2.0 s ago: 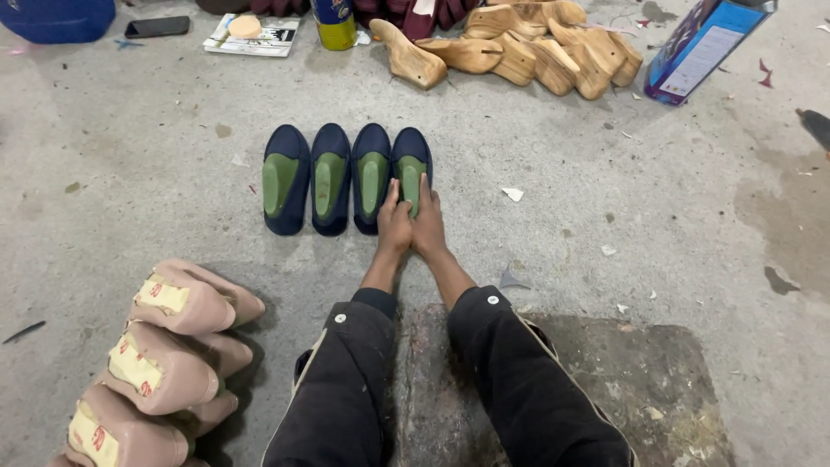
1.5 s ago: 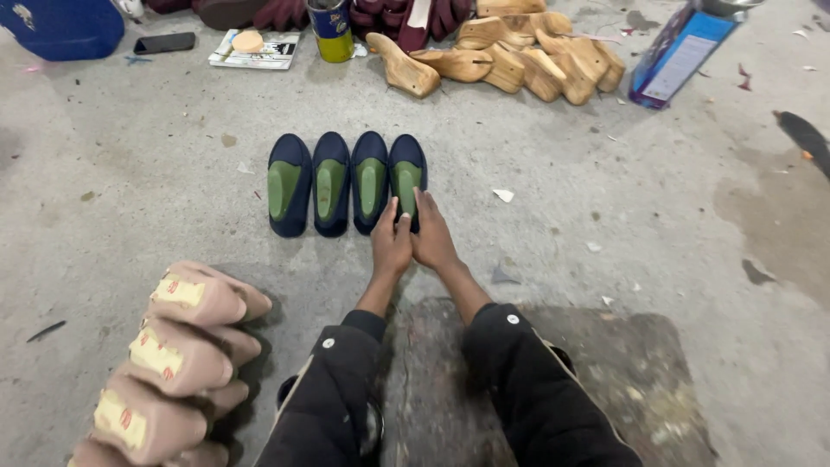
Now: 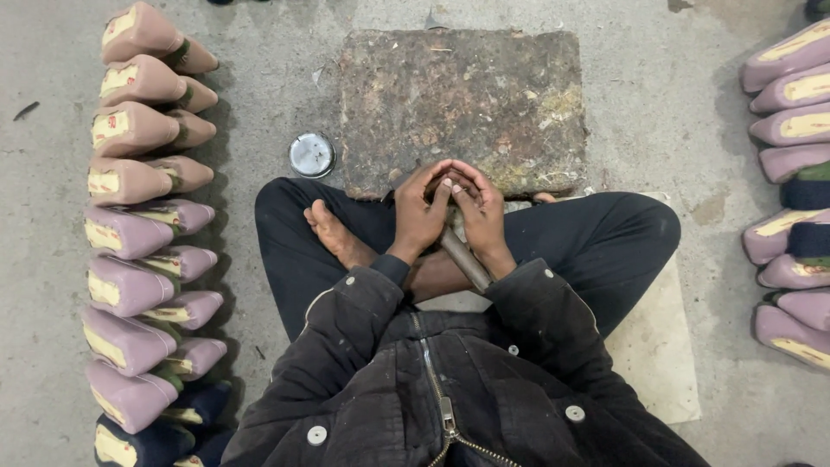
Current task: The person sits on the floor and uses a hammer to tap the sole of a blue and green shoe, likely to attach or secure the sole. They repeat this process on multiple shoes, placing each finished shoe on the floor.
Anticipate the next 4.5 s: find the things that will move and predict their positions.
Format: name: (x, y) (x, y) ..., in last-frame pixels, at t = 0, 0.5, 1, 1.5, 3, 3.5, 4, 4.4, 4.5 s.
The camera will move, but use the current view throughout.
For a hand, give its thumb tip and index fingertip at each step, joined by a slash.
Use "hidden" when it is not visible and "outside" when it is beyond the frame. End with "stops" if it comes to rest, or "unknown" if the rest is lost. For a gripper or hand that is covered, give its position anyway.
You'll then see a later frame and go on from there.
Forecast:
left hand: (445, 181)/(449, 160) (446, 181)/(451, 160) (445, 182)/(450, 162) (444, 181)/(451, 161) (445, 184)/(451, 164) (444, 184)/(450, 165) (447, 181)/(454, 160) (651, 147)/(675, 127) (691, 150)/(715, 131)
right hand: (455, 185)/(456, 161) (454, 185)/(457, 161) (452, 186)/(455, 162) (453, 187)/(455, 163) (454, 188)/(453, 165) (454, 187)/(453, 165) (457, 185)/(457, 163) (652, 155)/(669, 133) (692, 157)/(708, 137)

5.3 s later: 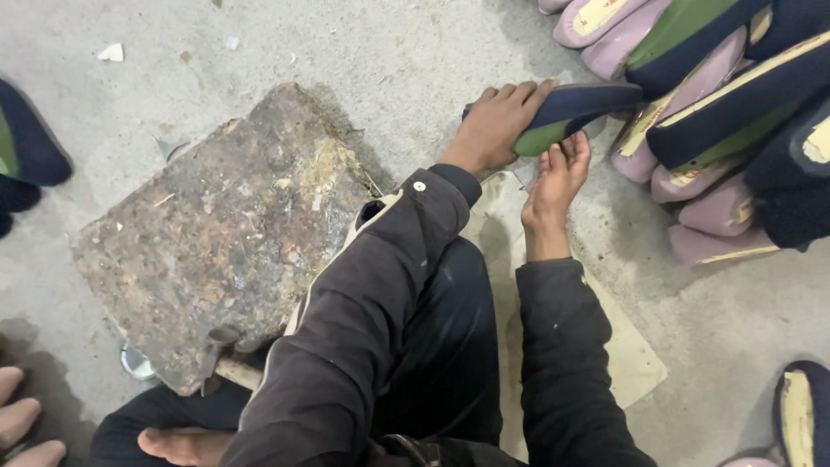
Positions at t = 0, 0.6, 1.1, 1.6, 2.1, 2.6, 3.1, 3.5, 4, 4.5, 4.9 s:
navy shoe on green last: (558, 114) (381, 230) outside outside outside outside outside outside outside outside outside
hammer with wooden handle: (236, 371) (236, 371) (236, 371) (280, 452) outside outside outside outside outside outside outside
left hand: (519, 136)/(550, 80) (429, 274)/(407, 150) (145, 419)/(104, 388) outside/(180, 440) (178, 459)/(184, 454) outside outside outside outside outside/(172, 441) outside/(188, 441)
right hand: (557, 147)/(578, 131) (465, 204)/(501, 138) outside/(207, 439) outside/(213, 439) outside outside outside outside outside outside outside

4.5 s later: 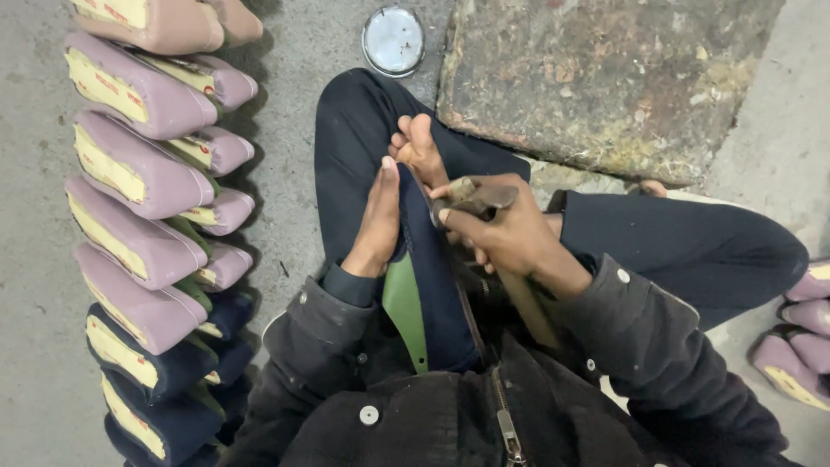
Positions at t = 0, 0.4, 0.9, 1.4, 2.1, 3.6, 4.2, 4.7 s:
navy shoe on green last: (429, 279) (429, 277) (429, 271) (469, 170) (499, 277) (435, 257) stops
hammer with wooden handle: (503, 253) (506, 225) (505, 202) (569, 196) (625, 301) (539, 300) (550, 286) (521, 254)
left hand: (393, 157)/(410, 149) (394, 155)/(413, 163) (439, 171)/(418, 133) (527, 175)/(484, 2) (537, 293)/(572, 231) (442, 268)/(454, 271) (462, 283)/(462, 283) (466, 278)/(482, 265)
right hand: (445, 213)/(432, 197) (431, 173)/(415, 167) (423, 133)/(420, 137) (521, 125)/(489, 88) (586, 296)/(556, 252) (511, 301)/(489, 278) (479, 238)/(465, 236) (451, 199)/(445, 200)

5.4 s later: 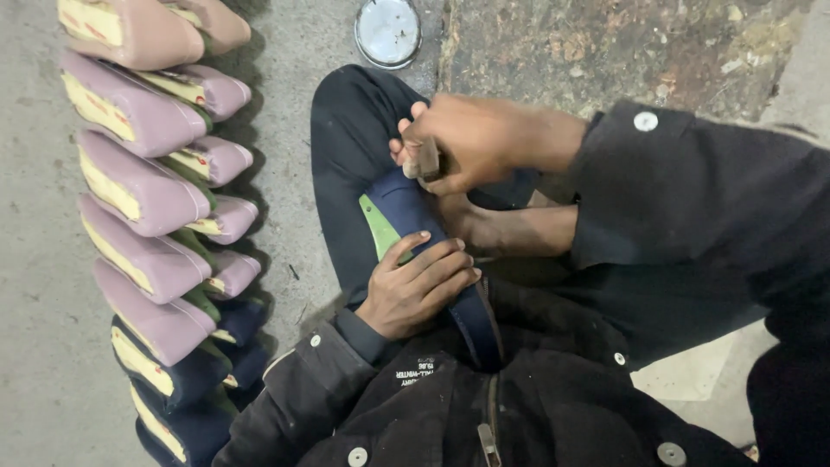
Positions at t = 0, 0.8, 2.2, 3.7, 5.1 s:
navy shoe on green last: (431, 263) (426, 262) (518, 270) (482, 317) (465, 301)
hammer with wooden handle: (434, 162) (505, 250) (667, 275) (623, 410) (605, 408)
left hand: (454, 303)/(479, 271) (341, 194)/(352, 151) (573, 301)/(545, 217) (532, 386)/(531, 369) (524, 393)/(538, 381)
right hand: (425, 187)/(423, 164) (451, 194)/(445, 201) (593, 265)/(572, 207) (574, 387)/(587, 372) (561, 396)/(568, 374)

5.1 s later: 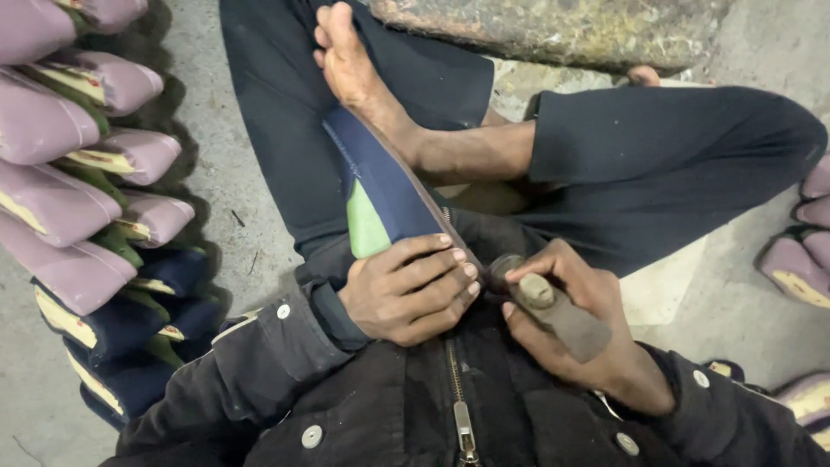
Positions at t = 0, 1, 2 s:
hammer with wooden handle: (552, 311) (511, 263) (531, 280)
left hand: (465, 300)/(480, 287) (465, 292)/(471, 292) (331, 105)/(367, 85)
right hand: (508, 305)/(515, 281) (477, 295)/(499, 274) (494, 282)/(469, 270)

